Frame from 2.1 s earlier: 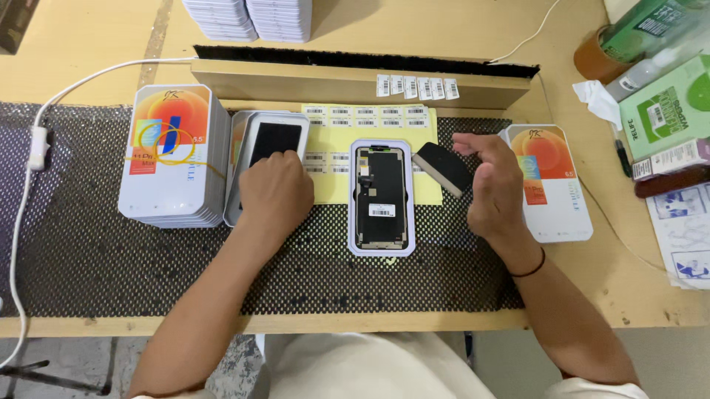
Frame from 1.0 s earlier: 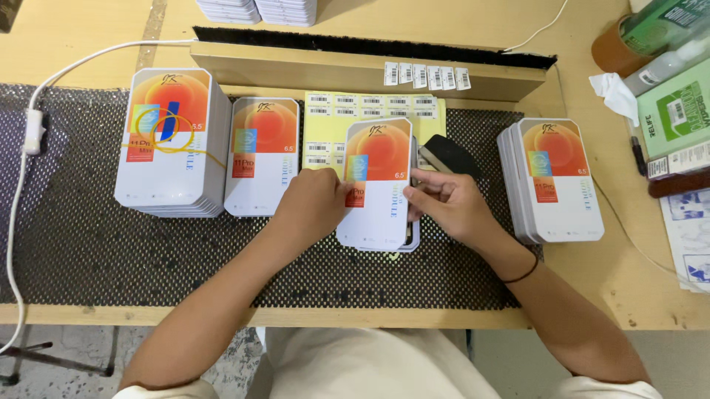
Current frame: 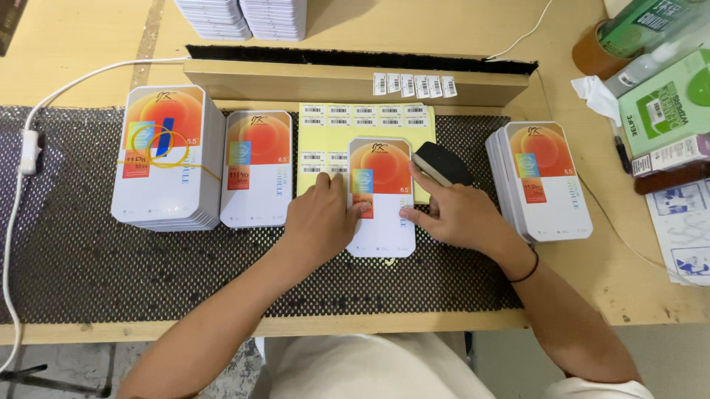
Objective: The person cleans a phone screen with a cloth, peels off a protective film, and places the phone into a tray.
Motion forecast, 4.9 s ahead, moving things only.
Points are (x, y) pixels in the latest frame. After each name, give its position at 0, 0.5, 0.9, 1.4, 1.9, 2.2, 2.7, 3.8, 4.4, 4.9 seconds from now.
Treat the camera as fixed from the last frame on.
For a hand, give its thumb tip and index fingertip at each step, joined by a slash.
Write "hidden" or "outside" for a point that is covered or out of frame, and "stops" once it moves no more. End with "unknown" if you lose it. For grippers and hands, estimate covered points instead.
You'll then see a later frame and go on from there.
white and orange printed tin lid: (380, 197) (402, 201) (439, 193) (562, 147) (553, 174) stops
white tin base tray: (392, 202) (399, 203) (437, 195) (561, 149) (552, 177) hidden hidden hidden hidden hidden
white and orange printed tin lid: (256, 168) (256, 168) (256, 168) (256, 168) (256, 168) (256, 168) (256, 168) (256, 168) (259, 169) (317, 174)
white tin base tray with certificate card: hidden hidden hidden hidden hidden hidden hidden hidden (258, 173) (317, 177)
left hand: (362, 210)/(337, 183) (379, 204)/(366, 179) (403, 215)/(387, 194) (395, 201)/(388, 183) (397, 205)/(391, 187) (397, 207)/(392, 196) (353, 187)/(332, 166) (310, 183)/(255, 147) (303, 171)/(260, 150) (361, 178)/(301, 154)
right hand: (409, 214)/(410, 166) (392, 230)/(419, 165) (407, 235)/(451, 157) (513, 171)/(573, 110) (515, 180)/(560, 139) (464, 168)/(499, 117) (385, 242)/(375, 206) stops

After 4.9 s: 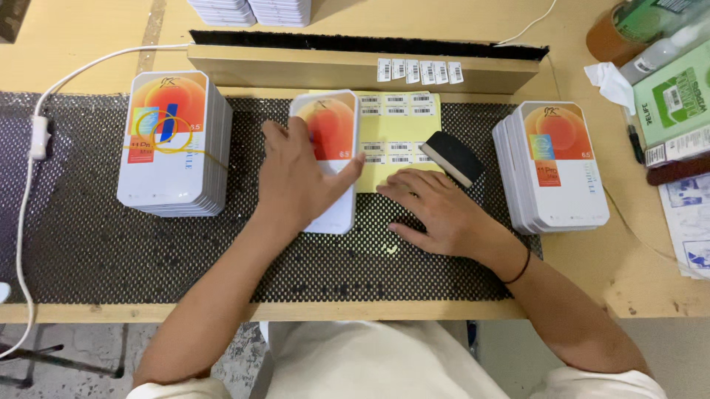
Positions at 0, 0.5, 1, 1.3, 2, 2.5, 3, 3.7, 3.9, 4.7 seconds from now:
white and orange printed tin lid: (322, 162) (376, 179) (378, 180) (377, 180) (328, 150) (310, 181) stops
white tin base tray with certificate card: (322, 165) (376, 181) stops
black phone screen: hidden hidden hidden hidden (377, 182) (377, 182) (375, 182) (378, 179) (384, 174) (421, 165)
left hand: (366, 166)/(306, 142) (385, 177)/(360, 154) (419, 253)/(386, 177) (418, 246)/(387, 175) (336, 190)/(336, 170) (309, 193)/(286, 164) (369, 202)/(347, 194) (362, 171)/(358, 184) (360, 165)/(358, 173) (387, 201)/(375, 166)
right hand: (389, 226)/(379, 191) (413, 189)/(406, 153) (424, 183)/(409, 171) (427, 202)/(421, 201) (427, 206)/(423, 203) (417, 204)/(417, 195) (415, 205)/(415, 194) (415, 209)/(414, 193) (416, 208)/(417, 193) (436, 186)/(426, 163)

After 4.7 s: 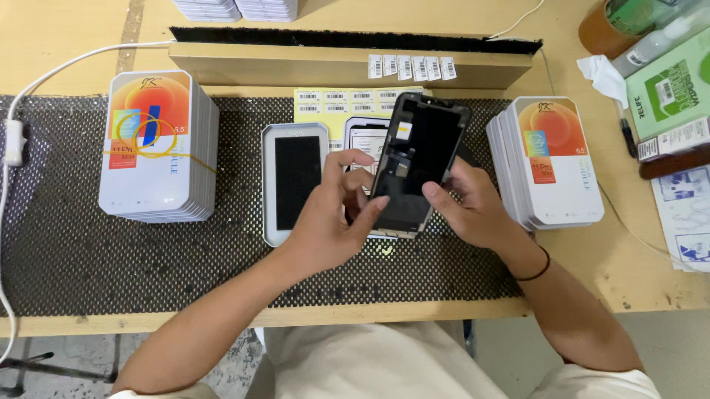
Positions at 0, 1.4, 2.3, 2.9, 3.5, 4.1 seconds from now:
black phone screen: (416, 164) (417, 206) (433, 212) (434, 209) (438, 218) (428, 214)
left hand: (382, 202)/(369, 167) (375, 197)/(391, 182) (379, 210)/(401, 197) (371, 208)/(392, 207) (388, 226)/(396, 219) (390, 216)/(383, 213)
right hand: (431, 185)/(420, 162) (430, 223)/(428, 189) (450, 228)/(448, 207) (444, 226)/(458, 221) (455, 235)/(459, 200) (447, 233)/(443, 208)

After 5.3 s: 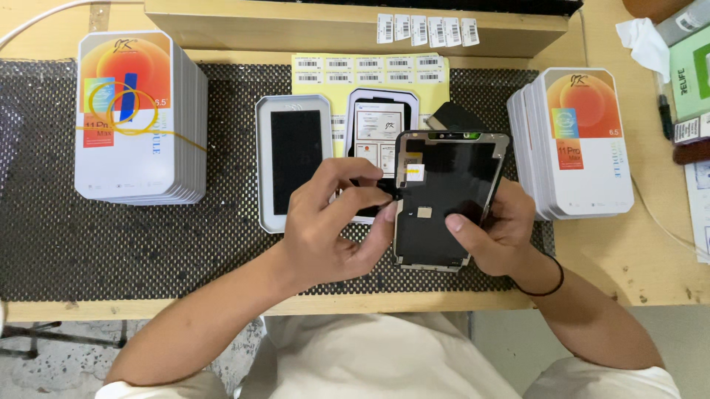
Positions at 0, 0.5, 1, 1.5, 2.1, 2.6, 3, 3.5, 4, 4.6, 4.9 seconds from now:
black phone screen: (445, 201) (447, 190) (451, 188) (451, 187) (444, 200) (453, 215) (449, 210) (445, 202) (450, 200) (437, 202) (427, 210)
left hand: (385, 203)/(389, 202) (381, 192)/(394, 190) (383, 189)/(403, 198) (402, 208)/(406, 190) (388, 191)/(394, 205) (394, 206)/(401, 223) (375, 223)/(381, 232) (370, 202)/(375, 218) (365, 203)/(385, 212) (393, 218)/(376, 209) (387, 212)/(363, 214)
right hand: (463, 214)/(462, 194) (467, 207)/(464, 183) (464, 201)/(469, 198) (461, 200)/(466, 189) (456, 212)/(454, 178) (457, 228)/(458, 184) (420, 229)/(440, 196) (425, 209)/(455, 181) (432, 205)/(456, 162) (424, 207)/(446, 167) (440, 225)/(435, 178)

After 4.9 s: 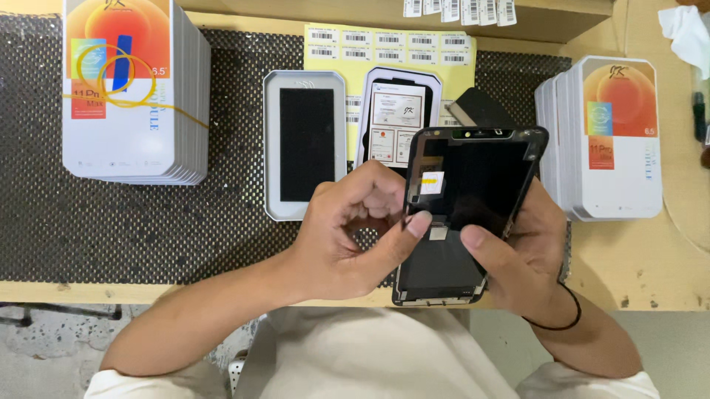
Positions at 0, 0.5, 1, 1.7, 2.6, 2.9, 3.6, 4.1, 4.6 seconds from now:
black phone screen: (464, 214) (466, 216) (465, 214) (466, 214) (451, 223) (450, 219) (439, 211) (451, 201) (464, 201)
left hand: (423, 216)/(396, 216) (418, 223)/(403, 218) (419, 226)/(403, 221) (398, 211)/(408, 219) (414, 221)/(386, 231) (410, 210)/(381, 226) (384, 229)/(382, 210) (400, 191)/(392, 173) (403, 208)/(404, 203)
right hand: (474, 229)/(468, 176) (471, 235)/(470, 188) (447, 220)/(467, 191) (453, 214)/(471, 187) (454, 228)/(452, 196) (451, 223)/(453, 195) (440, 215)/(447, 184) (452, 204)/(462, 158) (468, 201)/(472, 161)

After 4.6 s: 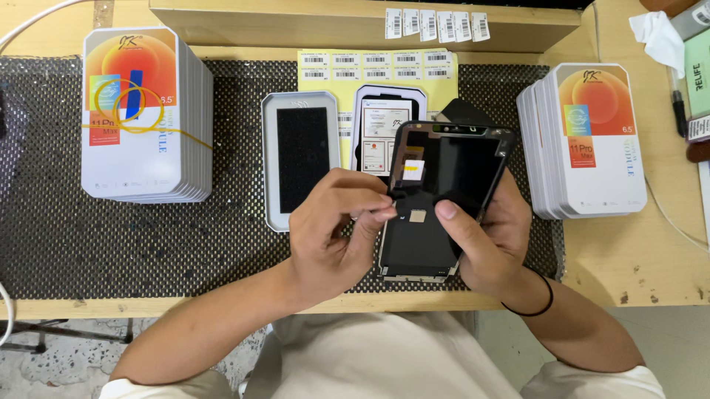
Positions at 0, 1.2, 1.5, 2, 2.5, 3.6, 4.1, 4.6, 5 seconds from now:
black phone screen: (442, 201) (441, 189) (440, 195) (418, 195) (432, 230) (461, 194) (415, 126) (418, 121) (426, 131)
clear protective film: hidden hidden hidden hidden hidden (461, 194) (447, 178) (485, 179) (486, 192)
left hand: (384, 208)/(385, 204) (367, 182)/(379, 196) (394, 198)/(393, 175) (383, 176)/(391, 168) (409, 182)/(424, 172) (433, 261)/(439, 213) (422, 221)/(401, 157) (418, 221)/(372, 123) (416, 236)/(377, 134)
right hand: (448, 201)/(451, 164) (417, 181)/(438, 154) (416, 192)/(435, 154) (425, 175)/(425, 178) (467, 155)/(452, 88) (492, 128)/(496, 117) (494, 204)/(501, 199) (594, 165)/(587, 156) (578, 169)/(578, 159)

